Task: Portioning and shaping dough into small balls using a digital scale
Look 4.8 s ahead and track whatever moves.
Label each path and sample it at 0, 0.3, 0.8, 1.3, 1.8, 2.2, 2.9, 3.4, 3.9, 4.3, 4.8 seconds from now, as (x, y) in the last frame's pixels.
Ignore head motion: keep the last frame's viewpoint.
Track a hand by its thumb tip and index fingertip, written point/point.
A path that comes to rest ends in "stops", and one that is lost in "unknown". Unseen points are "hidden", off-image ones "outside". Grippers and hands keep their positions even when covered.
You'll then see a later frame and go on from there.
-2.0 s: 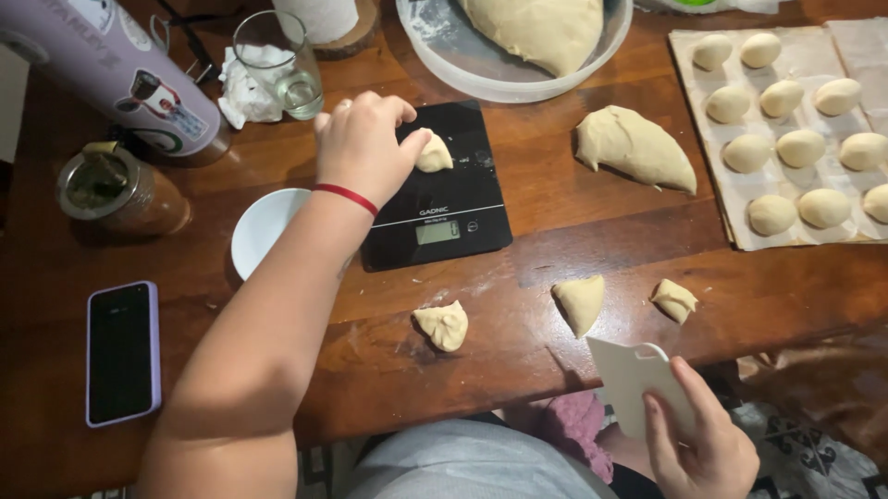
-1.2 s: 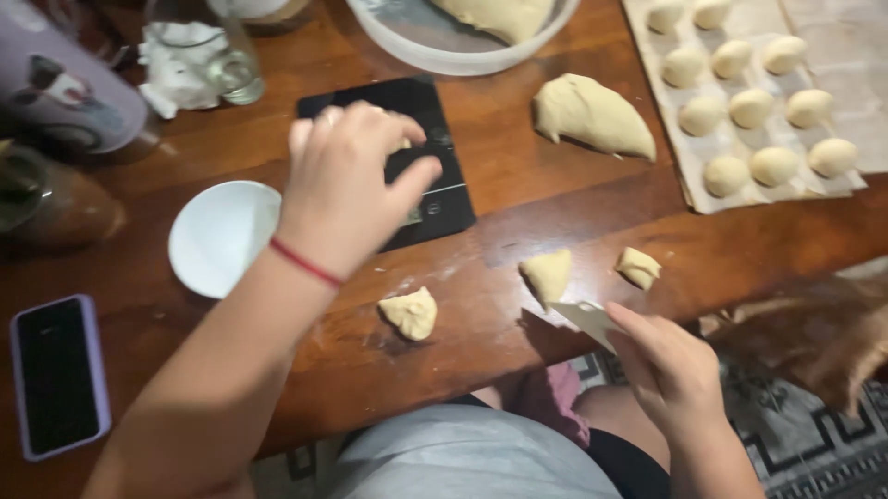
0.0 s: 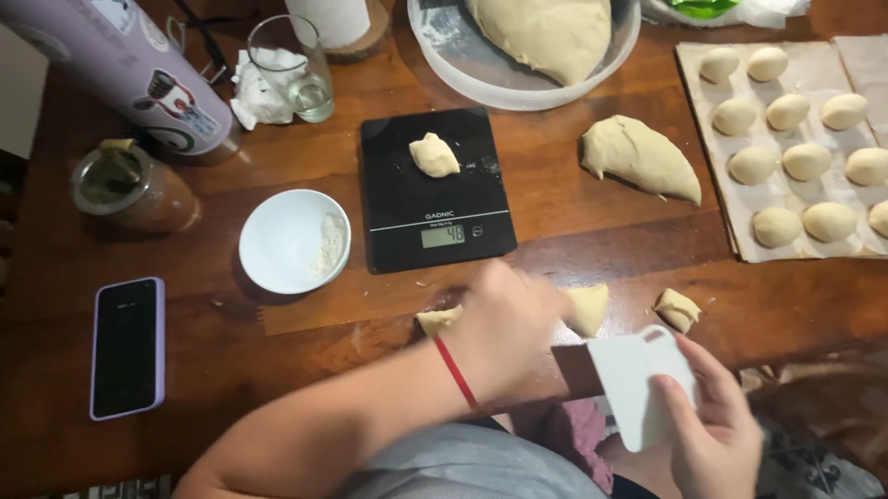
white plastic dough scraper: (641, 385) (662, 400) (667, 400) (666, 401) (676, 402) (687, 378) (613, 299) (710, 334) (759, 331) (601, 304) (662, 322)
folded dough portion: (434, 155) (434, 155) (434, 155) (434, 155) (438, 154) (447, 159) (510, 367) stops
triangular dough portion: (587, 308) (587, 308) (587, 308) (587, 308) (587, 308) (587, 308) (575, 306) (534, 275) (434, 155) stops
small dough scrap: (677, 309) (677, 309) (677, 309) (677, 309) (677, 309) (677, 309) (677, 309) (677, 309) (677, 309) (570, 307) (572, 310)
left hand: (561, 328)/(553, 321) (433, 147)/(448, 143) (427, 131)/(418, 111) (432, 119)/(414, 102) (435, 154)/(417, 127) (438, 169)/(427, 152) (520, 343)/(542, 305) (524, 275)/(526, 253) (428, 142)/(420, 129) (552, 315)/(560, 289) (557, 323)/(554, 303)
right hand: (661, 377)/(682, 342) (679, 391)/(711, 358) (683, 395)/(716, 363) (681, 397)/(716, 364) (691, 396)/(728, 363) (706, 379)/(734, 347) (610, 308)/(628, 266) (706, 337)/(756, 312) (758, 329)/(790, 304) (613, 302)/(635, 265) (669, 324)/(709, 293)

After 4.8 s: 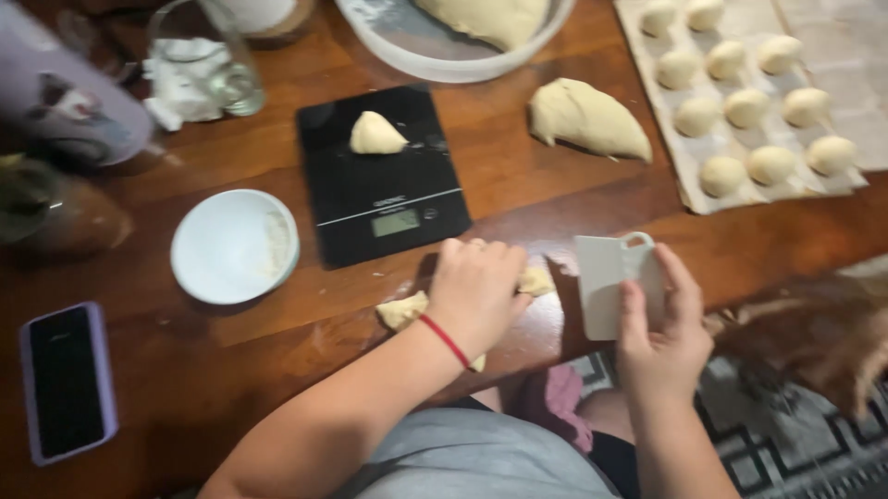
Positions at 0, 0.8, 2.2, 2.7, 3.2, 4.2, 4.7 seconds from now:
white plastic dough scraper: (615, 284) (561, 293) (618, 279) stops
folded dough portion: (477, 362) (477, 362) (477, 362) (457, 331) (493, 316) (472, 333) (467, 331)
left hand: (521, 296)/(515, 277) (527, 285)/(521, 287) (383, 123)/(379, 130) (406, 275)/(387, 297) (486, 343)/(485, 296) (484, 361)/(494, 315) (469, 331)/(490, 315)
right hand: (626, 284)/(660, 249) (569, 303)/(585, 263) (634, 275)/(657, 246) (457, 364)/(452, 338) (526, 311)/(516, 296) (473, 363)/(479, 338) (474, 360)/(494, 335)

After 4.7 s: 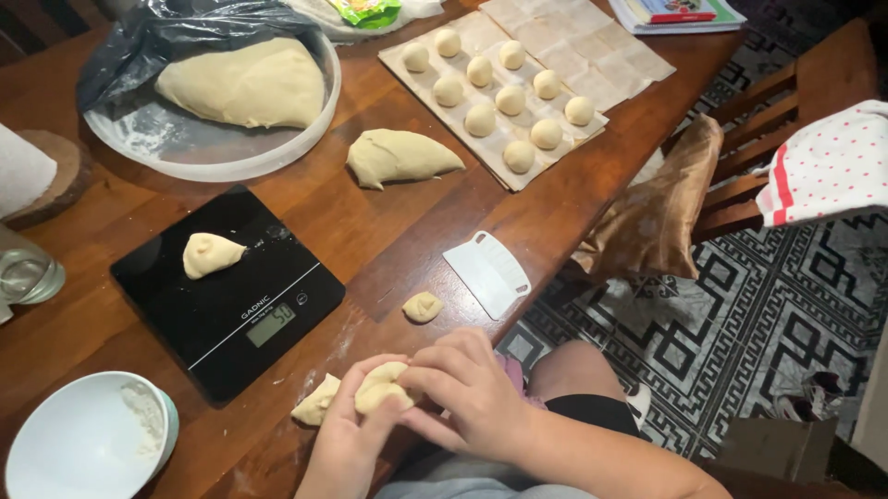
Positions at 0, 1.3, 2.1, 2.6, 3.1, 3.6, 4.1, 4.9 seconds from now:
folded dough portion: (383, 390) (388, 392) (402, 368) (381, 400) (391, 401) (397, 411) (384, 419) (382, 426)
left hand: (387, 387)/(402, 361) (380, 385)/(395, 354) (399, 388)/(374, 362) (387, 386)/(396, 377) (393, 385)/(407, 380) (391, 385)/(413, 394) (375, 385)/(406, 393) (388, 417)/(401, 379)
right hand: (397, 414)/(404, 381) (404, 412)/(399, 389) (424, 383)/(416, 355) (407, 426)/(412, 375) (404, 418)/(406, 379) (402, 419)/(403, 383) (408, 418)/(408, 365) (401, 405)/(374, 435)

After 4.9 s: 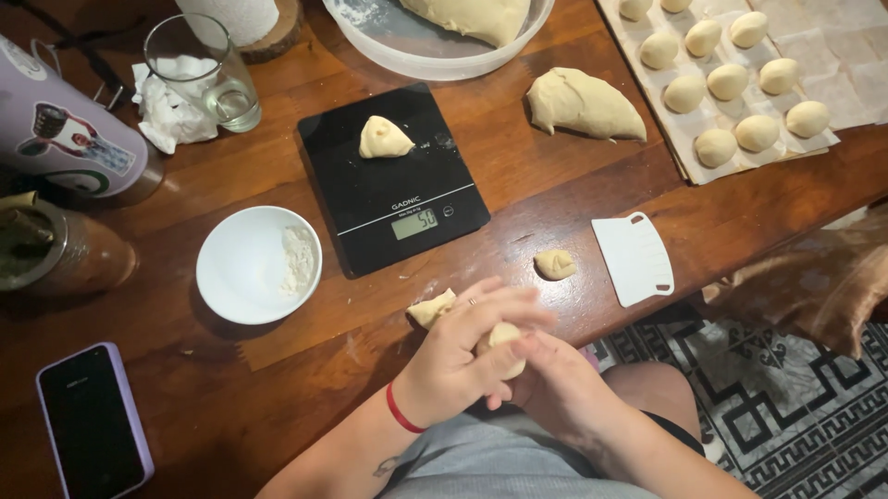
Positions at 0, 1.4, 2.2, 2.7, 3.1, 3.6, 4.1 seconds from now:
folded dough portion: (504, 349) hidden hidden hidden (430, 306) hidden hidden
wrinkled dough portion: (431, 308) (377, 258) (361, 269) (354, 271) (366, 269) (381, 270) (392, 266)
left hand: (529, 342)/(546, 314) (380, 270)/(362, 250) (368, 279)/(349, 263) (357, 284)/(341, 266) (367, 282)/(350, 264) (379, 280)/(361, 263) (389, 277)/(375, 257)
right hand: (524, 339)/(479, 356) (428, 366)/(413, 325) (385, 393)/(369, 346) (403, 384)/(390, 350) (430, 317)/(428, 289) (427, 289)/(425, 259) (429, 325)/(422, 282)

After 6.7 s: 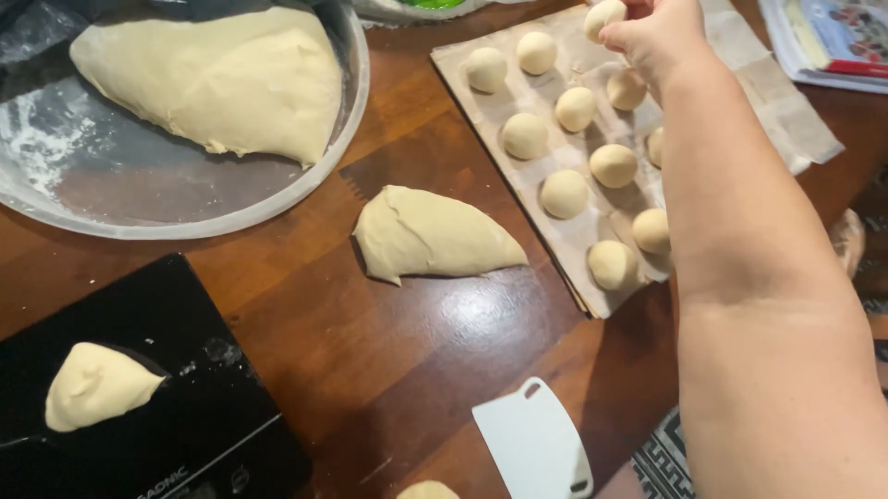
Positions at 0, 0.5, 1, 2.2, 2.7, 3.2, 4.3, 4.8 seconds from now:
folded dough portion: (605, 19) (590, 40) stops
right hand: (602, 35)/(610, 13) (665, 30)/outside outside/(500, 480) outside outside outside outside outside

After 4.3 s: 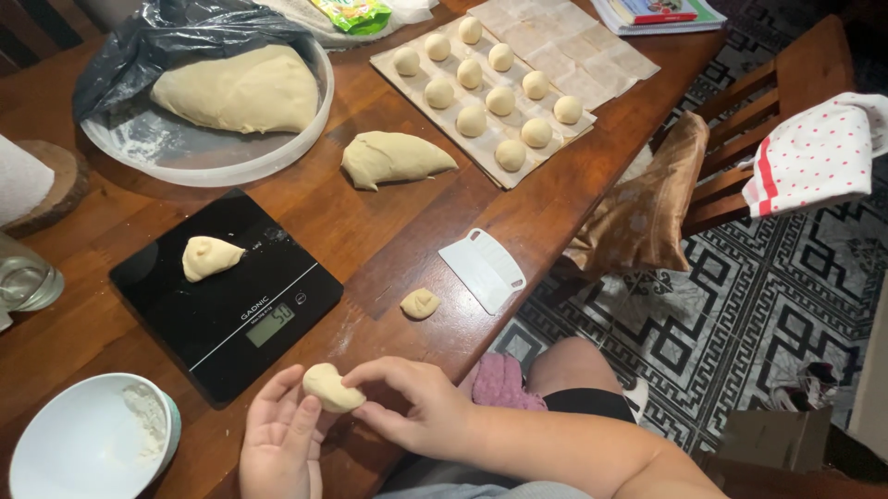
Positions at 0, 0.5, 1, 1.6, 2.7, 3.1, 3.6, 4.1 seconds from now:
wrinkled dough portion: (333, 388) (321, 420) (337, 428) (338, 385) (338, 418) (343, 418) (345, 436) (331, 438)
left hand: (313, 401)/(300, 370) (325, 403)/(330, 378) (330, 406)/(338, 380) (323, 404)/(318, 373) (327, 408)/(350, 390) (338, 414)/(364, 399) (333, 409)/(362, 402) (316, 409)/(347, 416)
right hand: (357, 408)/(348, 383) (346, 460)/(336, 411) (346, 456)/(333, 411) (360, 402)/(351, 374) (350, 433)/(345, 406) (349, 436)/(349, 408) (349, 428)/(343, 405) (348, 424)/(345, 398)

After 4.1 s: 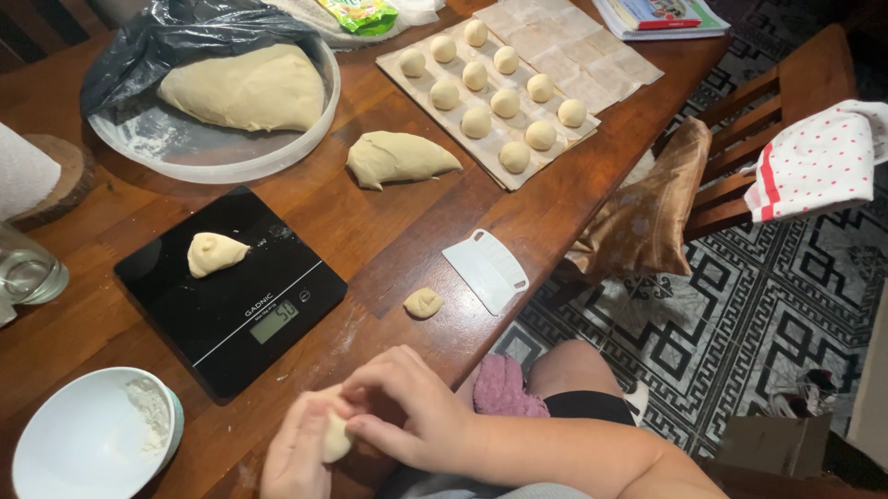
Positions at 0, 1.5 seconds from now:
wrinkled dough portion: (333, 435) (347, 389)
left hand: (319, 407)/(349, 414) outside/(161, 409)
right hand: (351, 421)/(348, 395) (365, 406)/(342, 359)

